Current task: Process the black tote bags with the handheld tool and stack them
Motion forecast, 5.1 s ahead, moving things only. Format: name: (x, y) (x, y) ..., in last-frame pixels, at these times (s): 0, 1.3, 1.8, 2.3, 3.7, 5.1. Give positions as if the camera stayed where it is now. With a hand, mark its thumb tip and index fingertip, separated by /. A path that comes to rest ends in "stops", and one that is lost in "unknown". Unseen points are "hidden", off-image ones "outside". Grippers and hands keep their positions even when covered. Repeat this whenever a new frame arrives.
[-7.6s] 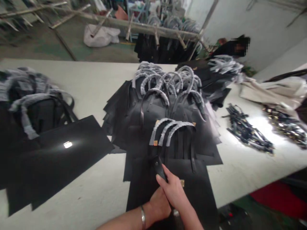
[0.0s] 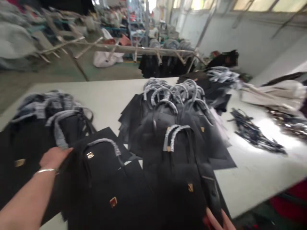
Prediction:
black handheld nozzle tool: hidden outside hidden hidden (246, 199) hidden
black tote bag panel: (109, 203) (98, 153) stops
black tote bag panel: (182, 198) (197, 199) (203, 201) (209, 202) (202, 197) (127, 205)
left hand: (76, 145)/(66, 154) (208, 162)/(199, 158) unknown

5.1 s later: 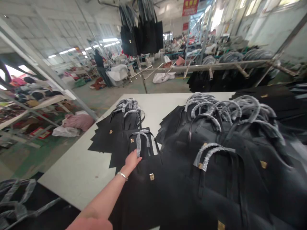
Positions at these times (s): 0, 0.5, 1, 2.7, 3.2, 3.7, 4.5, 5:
black handheld nozzle tool: hidden hidden outside outside outside outside (230, 219) (211, 203)
black tote bag panel: (149, 192) (141, 190) (126, 147) stops
black tote bag panel: (216, 214) (216, 214) (216, 214) outside outside outside outside outside
left hand: (142, 158)/(140, 151) (132, 149)/(129, 150) (178, 172)/(181, 169) outside outside outside outside outside

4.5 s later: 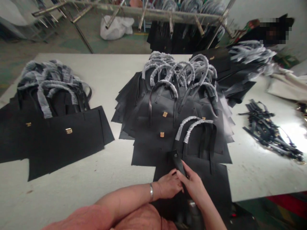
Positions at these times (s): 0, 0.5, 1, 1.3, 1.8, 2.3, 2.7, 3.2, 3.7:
black handheld nozzle tool: (180, 167) (168, 161) (171, 163) (226, 199) outside outside outside (226, 213) (216, 206)
black tote bag panel: (192, 190) (193, 190) (194, 189) (190, 189) (194, 193) (205, 207) (228, 218) (181, 184) (180, 179)
left hand: (180, 188)/(181, 187) (179, 190)/(180, 190) (180, 180)/(185, 177) (175, 159)/(172, 150) (174, 152)/(171, 152) (184, 151)/(174, 153) (251, 188)/(247, 189) (192, 180)/(198, 172) (193, 180)/(198, 172)
right hand: (178, 171)/(179, 161) (167, 166)/(169, 155) (170, 170)/(172, 154) (224, 205)/(227, 196) outside outside outside (227, 217)/(222, 204) (215, 206)/(213, 195)

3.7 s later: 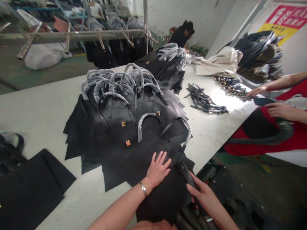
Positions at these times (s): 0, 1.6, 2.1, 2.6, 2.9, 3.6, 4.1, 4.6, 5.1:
black handheld nozzle tool: (189, 180) (190, 165) (184, 165) (180, 165) (179, 160) (175, 149) (147, 159) (131, 164) (189, 164)
black tote bag panel: (158, 176) (159, 172) (165, 171) (67, 176) (60, 175) stops
black tote bag panel: (166, 184) (166, 184) (166, 184) (166, 184) (161, 181) (162, 178) (164, 175) (167, 175) (162, 177)
left hand: (170, 169)/(171, 160) (159, 144)/(155, 134) (155, 153)/(151, 152) (62, 169)/(56, 165) (158, 180)/(161, 168) (159, 181)/(161, 169) (158, 182)/(160, 181) (158, 184)/(160, 181) (165, 153)/(168, 151)
right hand: (186, 181)/(187, 171) (187, 174)/(189, 163) unknown

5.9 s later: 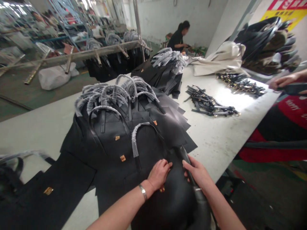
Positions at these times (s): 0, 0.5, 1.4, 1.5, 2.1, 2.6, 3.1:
black handheld nozzle tool: (187, 162) (234, 206) (238, 217) (240, 222) outside (221, 227) (219, 224)
black tote bag panel: (166, 195) (160, 198) (154, 197) (154, 196) (153, 196) (155, 196) (154, 198)
left hand: (169, 169)/(172, 165) (161, 162)/(162, 155) (194, 191)/(196, 189) (196, 191)/(197, 192) (195, 178)/(198, 182) (194, 186)/(197, 189) (183, 185)/(180, 171)
right hand: (183, 162)/(183, 156) (230, 209)/(234, 200) (236, 225)/(235, 210) outside/(239, 219) outside outside/(219, 222) outside/(212, 212)

